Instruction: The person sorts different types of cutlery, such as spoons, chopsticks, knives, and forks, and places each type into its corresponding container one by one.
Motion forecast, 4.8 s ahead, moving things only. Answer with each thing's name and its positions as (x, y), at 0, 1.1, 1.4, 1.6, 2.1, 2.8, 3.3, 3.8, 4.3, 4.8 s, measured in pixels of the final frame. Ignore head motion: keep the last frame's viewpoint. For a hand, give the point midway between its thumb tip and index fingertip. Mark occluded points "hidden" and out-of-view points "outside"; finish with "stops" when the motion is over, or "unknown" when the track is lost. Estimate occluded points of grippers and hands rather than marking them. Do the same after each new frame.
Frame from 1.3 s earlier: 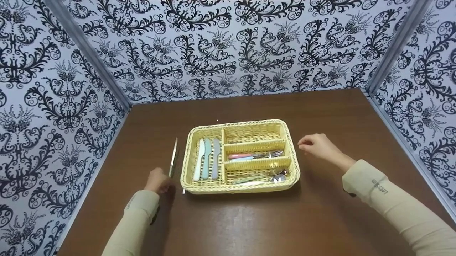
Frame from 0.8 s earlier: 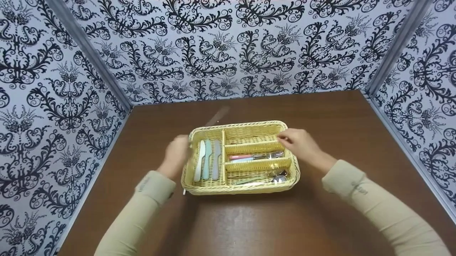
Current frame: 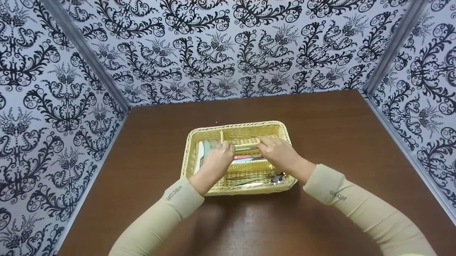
green-handled metal knife: (250, 148) (249, 136) (250, 138) (251, 140) stops
white-handled metal knife: hidden hidden hidden hidden hidden hidden hidden hidden (176, 163) (191, 133)
left hand: (226, 153) (197, 154) (196, 158) (194, 159) (175, 170) (183, 186) (188, 191) (183, 193) (171, 188) (182, 161)
right hand: (264, 149) (259, 135) (260, 139) (259, 138) (265, 131) (305, 153) (306, 153) (307, 152) (306, 151) (296, 145)

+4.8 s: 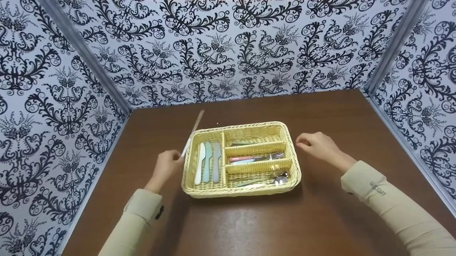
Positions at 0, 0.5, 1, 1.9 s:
white-handled metal knife: (192, 134) (252, 142) (253, 146) hidden
left hand: (183, 163) (221, 154) (227, 153) unknown
right hand: (298, 145) (268, 142) (267, 143) unknown

